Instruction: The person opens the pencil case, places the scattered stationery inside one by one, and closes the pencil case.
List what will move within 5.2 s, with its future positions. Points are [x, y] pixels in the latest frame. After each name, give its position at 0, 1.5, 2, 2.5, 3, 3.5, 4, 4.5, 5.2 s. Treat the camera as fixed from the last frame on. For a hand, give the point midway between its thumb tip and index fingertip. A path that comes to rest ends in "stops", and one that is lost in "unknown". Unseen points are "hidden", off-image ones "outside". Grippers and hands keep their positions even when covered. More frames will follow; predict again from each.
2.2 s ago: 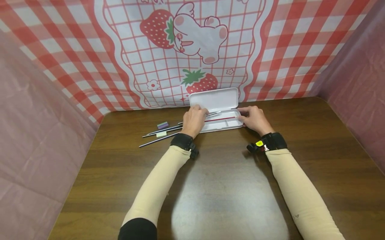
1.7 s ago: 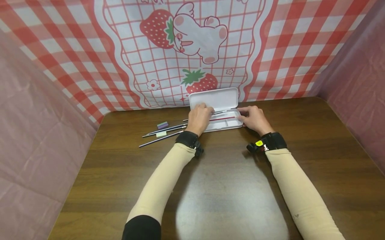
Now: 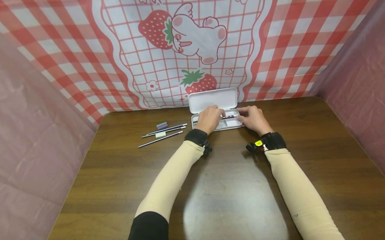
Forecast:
left hand: [225, 116] [226, 114] [223, 112] [216, 112] [209, 112] [201, 114] [189, 115] [175, 116] [167, 118]

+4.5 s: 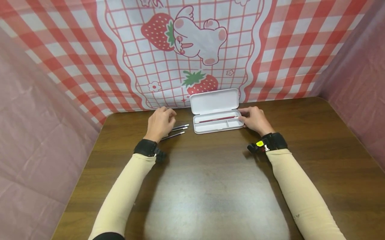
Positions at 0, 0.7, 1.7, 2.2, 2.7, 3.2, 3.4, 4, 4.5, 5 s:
purple eraser: [164, 126] [164, 126] [164, 126] [164, 126] [164, 125] [164, 122] [164, 119] [170, 118] [178, 117] [187, 117]
left hand: [177, 117] [169, 119] [167, 126] [168, 126] [168, 126] [168, 122] [168, 120] [174, 118] [182, 117] [191, 117]

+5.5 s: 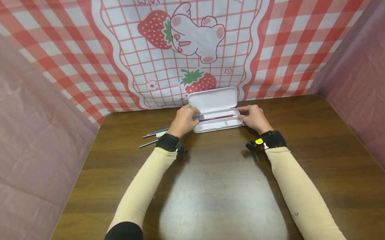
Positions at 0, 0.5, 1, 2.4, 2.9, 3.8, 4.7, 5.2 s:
purple eraser: [198, 117] [210, 116] [217, 118] [218, 124] stops
left hand: [201, 117] [214, 117] [221, 118] [220, 124] [220, 123] [213, 119] [188, 121] [173, 124]

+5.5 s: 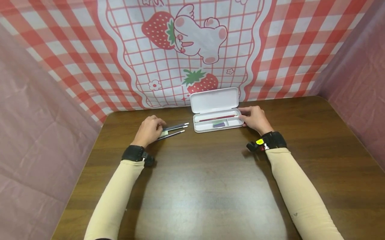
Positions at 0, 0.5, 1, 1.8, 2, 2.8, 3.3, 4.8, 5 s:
dark blue pencil: [168, 128] [168, 128] [168, 128] [167, 127] [167, 126] [168, 119] [171, 119] [199, 115] [204, 115]
left hand: [167, 126] [162, 129] [162, 130] [161, 131] [161, 130] [161, 124] [164, 123] [193, 118] [196, 117]

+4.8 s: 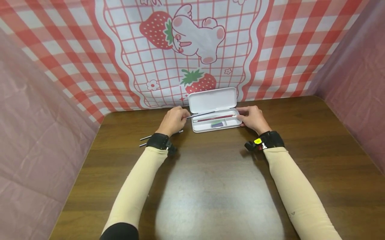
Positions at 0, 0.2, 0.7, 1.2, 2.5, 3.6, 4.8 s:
dark blue pencil: [197, 115] [202, 115] [211, 113] [214, 114] [214, 118] stops
left hand: [191, 118] [194, 117] [203, 115] [207, 115] [208, 118] [208, 113] [203, 117]

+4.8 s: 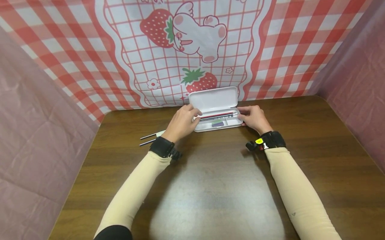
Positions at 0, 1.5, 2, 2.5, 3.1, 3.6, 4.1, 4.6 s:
left hand: [203, 117] [168, 124] [164, 124] [159, 129] [156, 132] stops

